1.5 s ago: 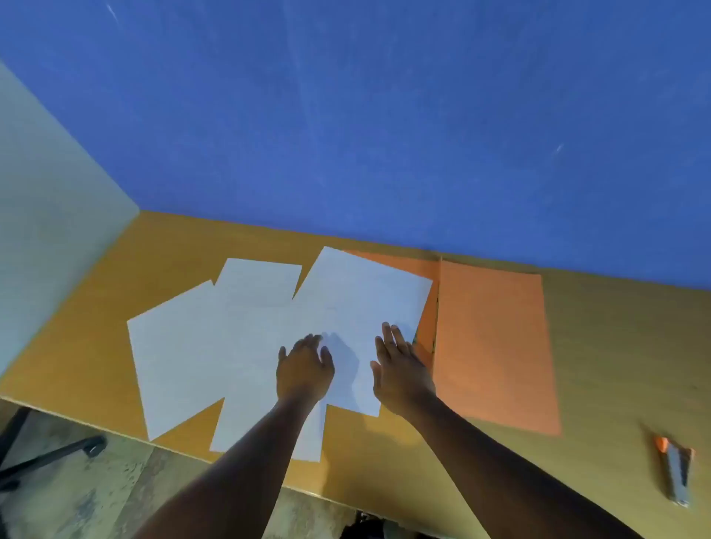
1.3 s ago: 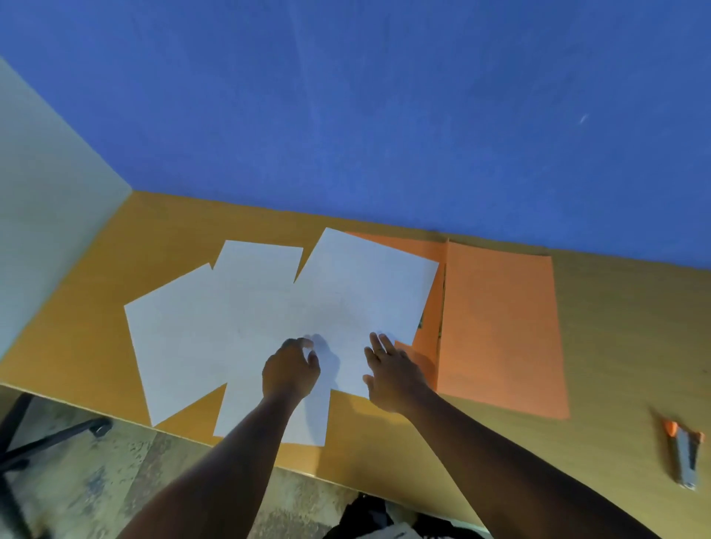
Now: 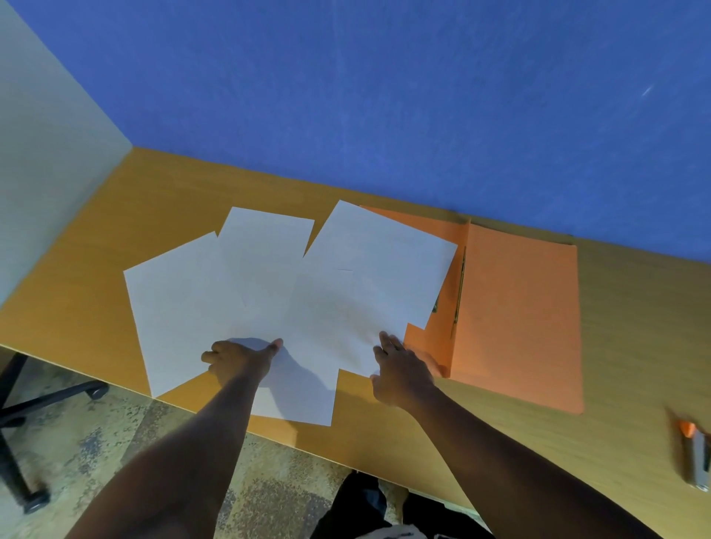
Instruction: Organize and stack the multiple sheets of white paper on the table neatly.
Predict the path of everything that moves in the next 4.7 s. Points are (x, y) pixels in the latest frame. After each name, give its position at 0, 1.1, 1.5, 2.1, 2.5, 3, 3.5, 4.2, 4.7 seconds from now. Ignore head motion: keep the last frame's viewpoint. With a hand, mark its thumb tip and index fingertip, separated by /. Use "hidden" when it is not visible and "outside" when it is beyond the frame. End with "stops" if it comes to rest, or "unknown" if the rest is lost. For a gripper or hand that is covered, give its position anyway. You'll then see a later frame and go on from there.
white paper sheet: (286, 362) (340, 326) (345, 317) (335, 303) (326, 295) (334, 331) (326, 278) (340, 241) (338, 258)
white paper sheet: (187, 311) (187, 311) (187, 311) (190, 303) (252, 307) (296, 386) hidden hidden hidden
left hand: (282, 342)/(226, 353) (293, 323)/(298, 324) (202, 316)/(175, 334) (191, 318)/(157, 343) (230, 306)/(234, 298) (296, 326)/(300, 328) (304, 290)/(308, 282) (309, 238)/(299, 217) (309, 246)/(300, 229)
right hand: (374, 370)/(374, 339) (379, 340)/(388, 340) (401, 335)/(399, 326) (386, 322)/(391, 313) (377, 311)/(383, 305) (380, 353)/(380, 352) (363, 305)/(379, 290) (381, 253)/(394, 242) (394, 270)/(400, 258)

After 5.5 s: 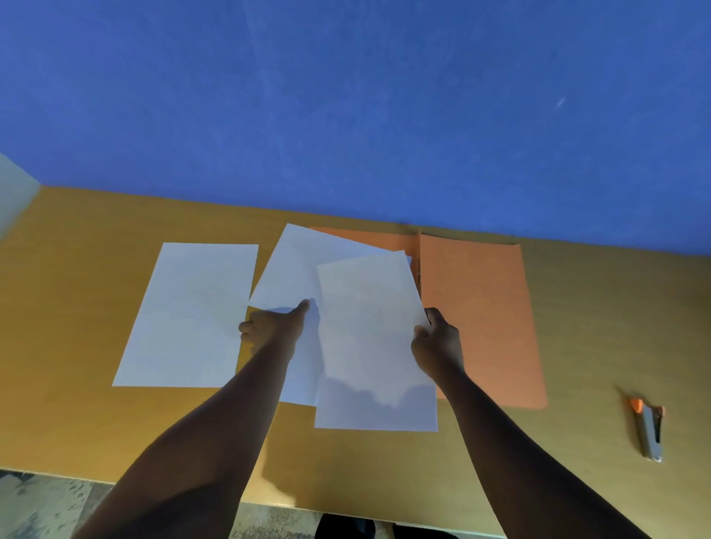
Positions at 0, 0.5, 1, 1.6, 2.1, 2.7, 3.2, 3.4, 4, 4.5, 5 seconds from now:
white paper sheet: (371, 337) (370, 334) (367, 331) (346, 328) (329, 317) (331, 342) (359, 328) (364, 330) (354, 336) (346, 342) (337, 267)
white paper sheet: (311, 272) (308, 276) (297, 282) (287, 247) (257, 324) hidden hidden hidden hidden hidden hidden
white paper sheet: (303, 361) (303, 361) (303, 361) (303, 361) (303, 361) (303, 361) (303, 361) (286, 327) (290, 344) hidden hidden
left hand: (307, 300)/(260, 322) (315, 302)/(255, 313) (279, 311)/(258, 302) (241, 292)/(244, 302) (231, 269)/(238, 262) (297, 289)/(293, 288) (281, 322)/(244, 313) (288, 338)/(239, 324) (295, 321)/(294, 324) (323, 317)/(317, 315) (297, 273)/(294, 261)
right hand: (426, 333)/(413, 322) (421, 329)/(413, 314) (420, 323)/(413, 302) (395, 308)/(402, 286) (377, 295)/(385, 277) (365, 320)/(381, 302) (404, 325)/(401, 312) (408, 326)/(403, 315) (400, 327)/(398, 313) (388, 327)/(391, 314) (371, 293)/(382, 277)

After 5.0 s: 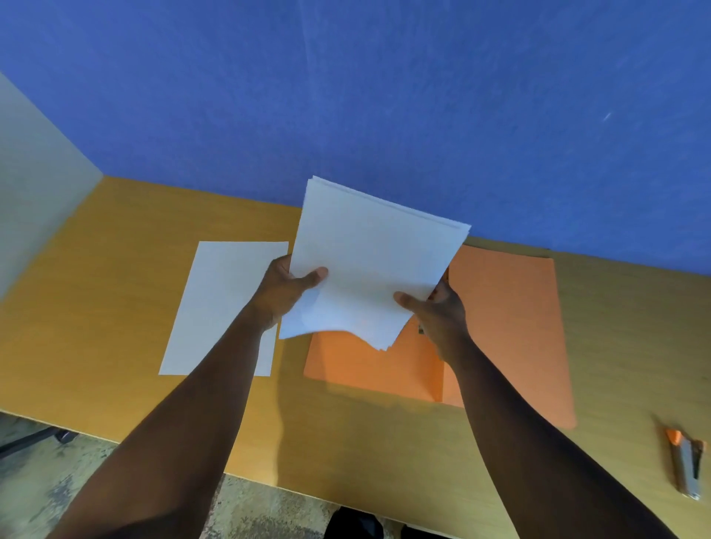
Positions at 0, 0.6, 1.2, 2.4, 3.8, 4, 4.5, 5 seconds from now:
white paper sheet: (367, 267) (347, 270) (355, 265) (355, 315) (349, 346) (354, 331) (363, 269) (368, 279)
white paper sheet: (229, 306) (229, 306) (229, 306) (231, 306) (296, 404) (291, 307) hidden hidden
left hand: (328, 270)/(326, 258) (321, 259)/(310, 245) (319, 269)/(312, 258) (218, 335)/(163, 344) (325, 383)/(312, 385) (320, 341)/(297, 350) (321, 281)/(319, 267) (335, 276)/(329, 261)
right hand: (398, 294)/(410, 279) (394, 290)/(400, 269) (393, 306)/(396, 284) (399, 327)/(403, 309) (378, 350)/(392, 338) (386, 340)/(409, 318) (400, 305)/(411, 284) (415, 302)/(416, 280)

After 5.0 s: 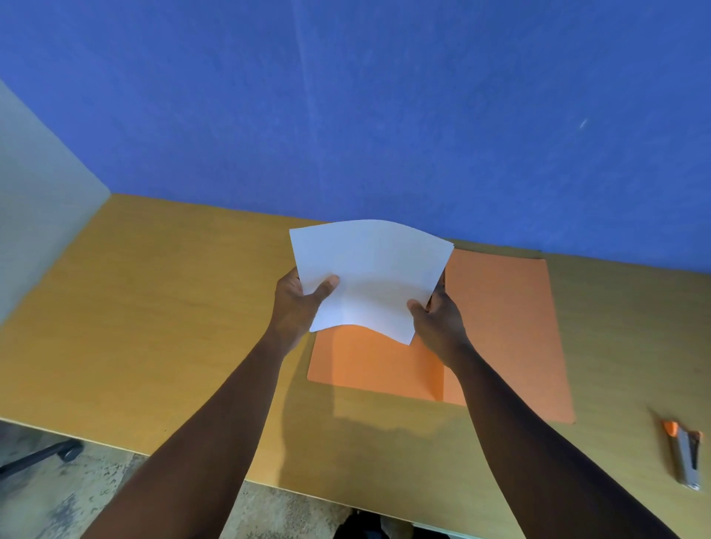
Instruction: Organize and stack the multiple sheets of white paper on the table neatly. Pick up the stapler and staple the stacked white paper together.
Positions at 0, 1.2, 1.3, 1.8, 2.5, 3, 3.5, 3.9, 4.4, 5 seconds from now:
white paper sheet: (368, 280) (391, 288) (399, 297) (456, 349) (524, 400) (532, 424) (531, 426) (520, 418) (511, 425) (507, 429)
orange and grey stapler: (683, 452) (683, 452) (683, 452) (683, 452) (676, 430) (677, 439) (668, 405) (645, 374) (618, 368) (614, 373)
left hand: (336, 278)/(330, 264) (362, 261)/(350, 237) (377, 261)/(365, 232) (451, 304)/(446, 278) (545, 353)/(530, 318) (559, 377)/(541, 337) (559, 381)/(540, 340) (541, 370)/(533, 344) (531, 375)/(528, 362) (530, 378)/(526, 363)
right hand: (413, 301)/(413, 281) (431, 301)/(437, 282) (448, 301)/(455, 291) (545, 341)/(550, 339) (666, 424)/(688, 433) (681, 453)/(694, 452) (668, 403)/(669, 403) (639, 362)/(630, 356) (601, 360)/(598, 350) (591, 366)/(593, 367)

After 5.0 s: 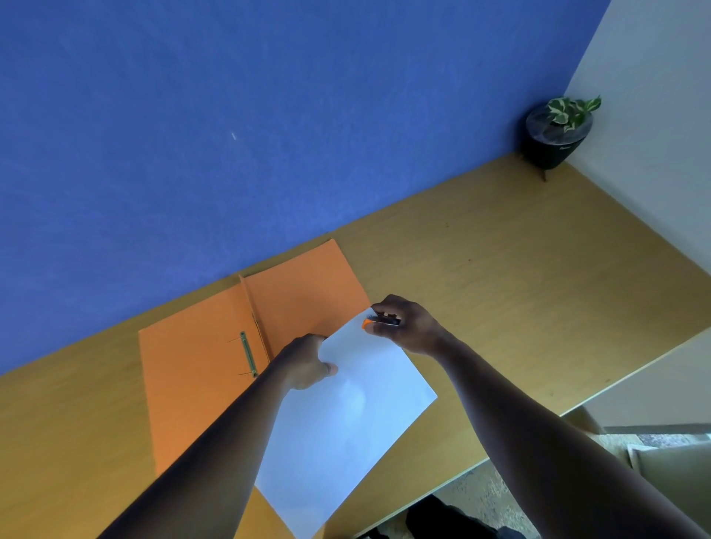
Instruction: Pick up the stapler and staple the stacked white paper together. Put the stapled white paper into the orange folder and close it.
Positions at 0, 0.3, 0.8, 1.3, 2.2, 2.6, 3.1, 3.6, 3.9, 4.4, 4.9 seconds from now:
white paper sheet: (342, 420) (341, 421) (344, 422) (351, 406) (362, 396) (364, 334) (349, 278) (339, 298) (323, 327) (308, 327) (306, 328)
orange and grey stapler: (383, 321) (381, 321) (383, 319) (409, 310) (479, 320) (484, 329) stops
left hand: (338, 363)/(337, 349) (336, 364)/(334, 347) (339, 363)/(338, 347) (345, 351)/(332, 323) (354, 343)/(339, 321) (334, 312)/(331, 302) (310, 284)/(305, 269) (305, 317)/(300, 315) (284, 338)/(287, 345) (256, 352)/(249, 333) (262, 363)/(260, 343)
right hand: (367, 326)/(373, 323) (367, 326)/(374, 327) (368, 322)/(379, 325) (397, 313)/(400, 300) (478, 327)/(486, 321) (438, 281)/(418, 303) (402, 301)/(402, 299) (401, 316)/(399, 304) (386, 320)/(380, 305) (368, 317)/(363, 302) (363, 321)/(361, 304)

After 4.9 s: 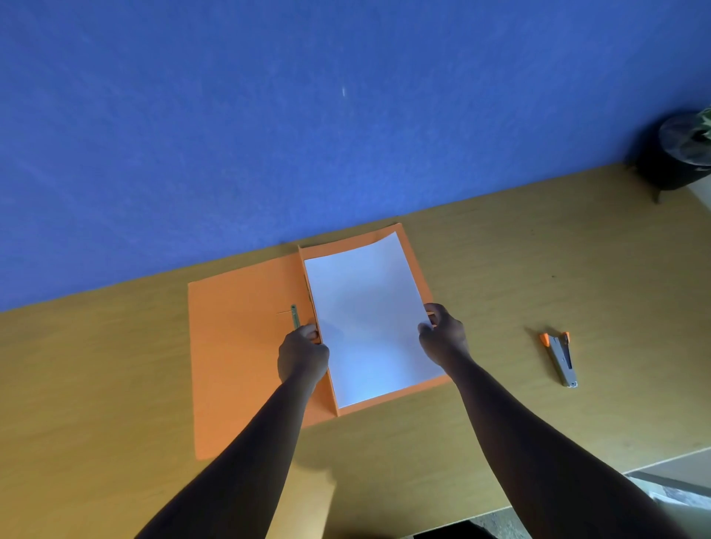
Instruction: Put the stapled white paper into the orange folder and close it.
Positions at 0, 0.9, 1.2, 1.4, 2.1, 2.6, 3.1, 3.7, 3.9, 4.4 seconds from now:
orange folder: (313, 320) (313, 320) (313, 320) (313, 320) (317, 329) (359, 303) (378, 306) (361, 319) (350, 321) (349, 321)
left hand: (317, 345)/(315, 322) (222, 385)/(194, 391) (204, 378)/(189, 393) (165, 385)/(186, 393) (249, 359)/(258, 369) (336, 337)/(331, 337) (339, 354)/(325, 347) (314, 366)/(308, 359) (303, 371)/(299, 367) (302, 376)/(299, 369)
right hand: (429, 322)/(426, 302) (357, 345)/(358, 337) (335, 360)/(335, 353) (336, 360)/(336, 352) (352, 348)/(357, 341) (442, 338)/(432, 342) (503, 342)/(471, 346) (438, 368)/(430, 346) (428, 366)/(418, 343) (428, 362)/(422, 339)

